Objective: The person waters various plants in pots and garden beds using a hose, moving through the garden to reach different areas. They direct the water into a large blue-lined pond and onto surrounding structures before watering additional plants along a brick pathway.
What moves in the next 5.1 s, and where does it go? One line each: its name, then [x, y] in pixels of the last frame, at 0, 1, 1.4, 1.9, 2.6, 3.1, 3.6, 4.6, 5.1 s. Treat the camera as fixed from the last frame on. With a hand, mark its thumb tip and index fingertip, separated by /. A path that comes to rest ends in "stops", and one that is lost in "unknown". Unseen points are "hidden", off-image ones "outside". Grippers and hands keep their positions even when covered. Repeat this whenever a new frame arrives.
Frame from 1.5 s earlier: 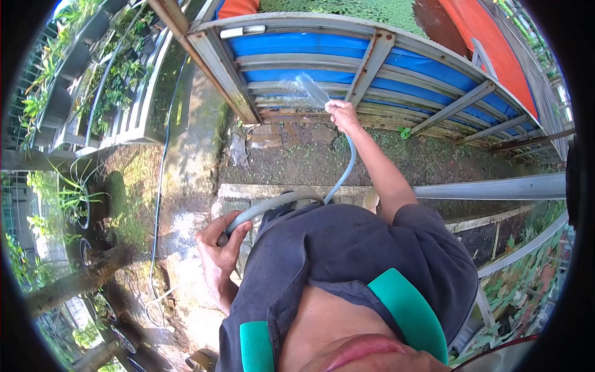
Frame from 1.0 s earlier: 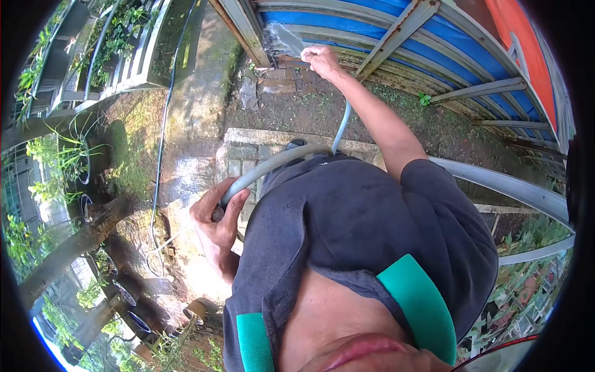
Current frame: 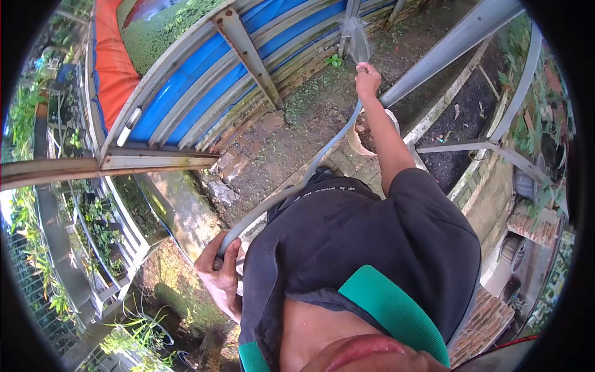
grey-blue garden hose: [299, 186] [350, 160] [349, 194] [316, 260] [295, 287] [290, 287] [293, 285] [321, 248] [345, 222]
blue-handled metal scraper: [218, 263] [289, 245] [293, 261] [270, 329] [255, 351] [250, 348] [248, 345] [264, 325] [285, 293]
left hand: [237, 241]/[227, 235] [306, 224]/[295, 219] [312, 237]/[301, 229] [284, 314]/[274, 307] [266, 339]/[257, 333] [260, 336]/[252, 329] [260, 333]/[251, 326] [280, 307]/[270, 299] [306, 271]/[295, 262]
right hand: [358, 66]/[358, 65] [400, 37]/[399, 37] [367, 76]/[365, 74] [293, 163]/[291, 161] [271, 193]/[270, 190] [265, 221]/[263, 219] [272, 214]/[270, 210] [331, 151]/[330, 148] [383, 96]/[383, 94]

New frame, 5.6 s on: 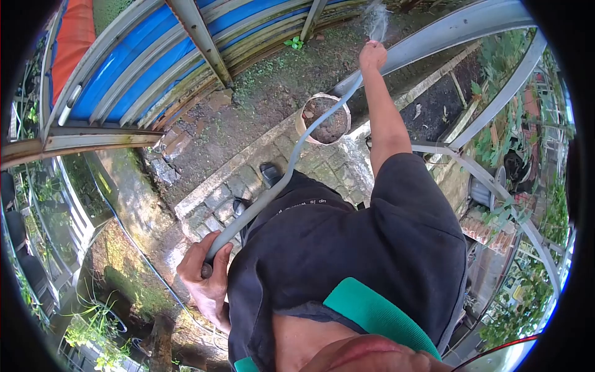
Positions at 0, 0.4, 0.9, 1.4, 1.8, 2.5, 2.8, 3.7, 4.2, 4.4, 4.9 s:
grey-blue garden hose: [284, 182] [281, 185] [233, 238] [201, 301] [196, 319] [176, 298] [164, 283] [170, 267] [175, 255] [176, 256] [145, 287]
blue-handled metal scraper: [206, 271] [208, 274] [195, 321] [183, 362] [182, 368] [143, 352] [125, 338] [119, 325] [115, 324] [113, 331] [123, 345]
left hand: [228, 245]/[215, 235] [228, 247]/[213, 237] [183, 299]/[168, 293] [174, 352]/[165, 348] [173, 360]/[166, 356] [146, 338]/[137, 333] [132, 323]/[122, 317] [127, 312]/[119, 303] [124, 310]/[114, 301] [120, 317]/[109, 309] [117, 336]/[114, 334]
right hand: [372, 43]/[369, 43] [362, 44]/[361, 44] [279, 103]/[278, 102] [212, 162]/[213, 158] [178, 201]/[179, 197] [194, 170]/[193, 168] [193, 160]/[193, 158] [266, 122]/[267, 119] [328, 88]/[330, 85] [311, 80]/[314, 76] [146, 167]/[145, 160]

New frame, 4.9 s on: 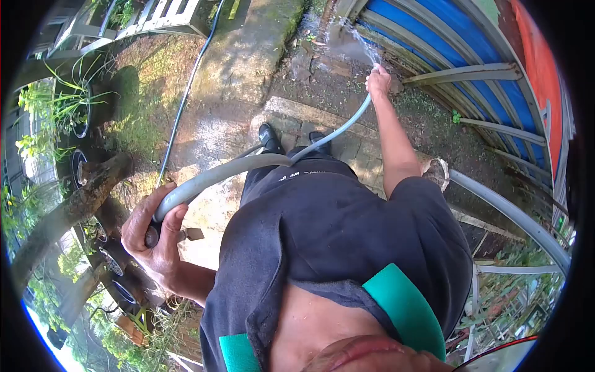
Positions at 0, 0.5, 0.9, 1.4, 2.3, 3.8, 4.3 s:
grey-blue garden hose: [279, 160] [189, 147] [176, 56] outside outside outside outside
blue-handled metal scraper: [181, 235] [112, 216] [93, 79] outside hidden hidden hidden
left hand: [186, 207]/[168, 192] [102, 196]/[99, 187] [98, 62]/[99, 63] outside unknown
right hand: [376, 71]/[376, 65] [326, 34]/[329, 30] outside outside outside outside outside

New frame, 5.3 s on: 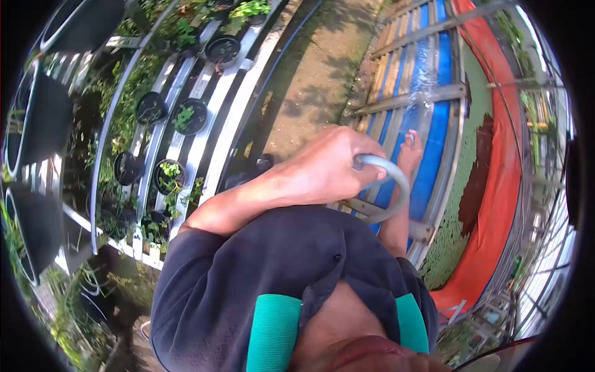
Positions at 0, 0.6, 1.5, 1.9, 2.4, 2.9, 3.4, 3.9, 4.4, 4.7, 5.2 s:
grey-blue garden hose: [400, 177] [283, 143] [339, 145] [342, 117] [398, 77] [428, 22] [420, 25] outside outside outside outside
blue-handled metal scraper: [358, 164] [370, 194] [382, 231] [365, 134] [398, 43] outside outside outside outside outside outside
left hand: [376, 178]/[377, 166] [322, 121]/[319, 117] [386, 210]/[368, 208] [375, 128]/[363, 120] [410, 52]/[404, 49] outside outside outside outside outside outside
right hand: [408, 136]/[409, 132] [381, 71]/[381, 70] [366, 57]/[366, 59] [400, 77]/[400, 80] [424, 82]/[425, 80] [451, 35]/[452, 36] [412, 41]/[411, 42] outside outside outside outside

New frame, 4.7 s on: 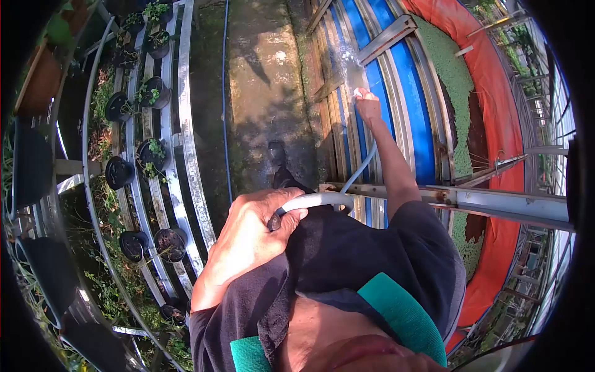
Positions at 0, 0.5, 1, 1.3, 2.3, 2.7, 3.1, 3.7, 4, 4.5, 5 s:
grey-blue garden hose: [335, 198] [328, 53] outside outside outside outside outside outside outside outside outside
blue-handled metal scraper: [274, 222] [288, 4] outside outside outside outside outside outside hidden hidden hidden
left hand: [304, 213]/[300, 191] [312, 1]/outside outside outside outside outside outside outside unknown
right hand: [357, 96]/[358, 90] [337, 12]/[335, 10] outside outside outside outside outside outside outside outside outside

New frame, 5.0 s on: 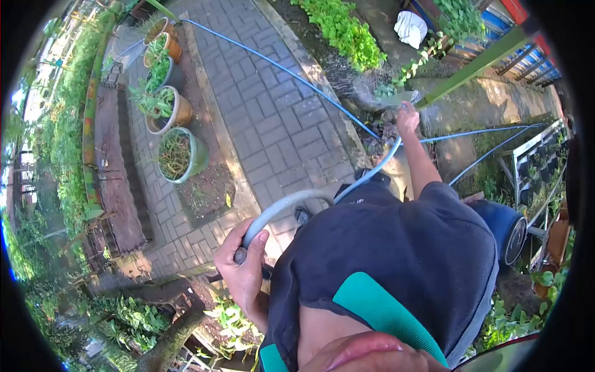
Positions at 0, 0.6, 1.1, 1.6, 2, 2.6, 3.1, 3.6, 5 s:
grey-blue garden hose: [318, 193] [224, 159] [199, 77] [164, 53] [154, 49] [179, 7] outside outside outside
blue-handled metal scraper: [264, 271] [151, 217] [129, 102] [107, 72] [101, 68] [134, 13] outside outside outside
left hand: [264, 232]/[253, 219] [156, 183]/[153, 172] [141, 80]/[143, 78] [114, 57]/[116, 55] [99, 56]/[101, 56] outside/[139, 1] outside outside outside
right hand: [401, 108]/[401, 102] [303, 52]/[303, 46] [257, 16]/[258, 13] outside [266, 13]/[270, 11] outside outside outside outside

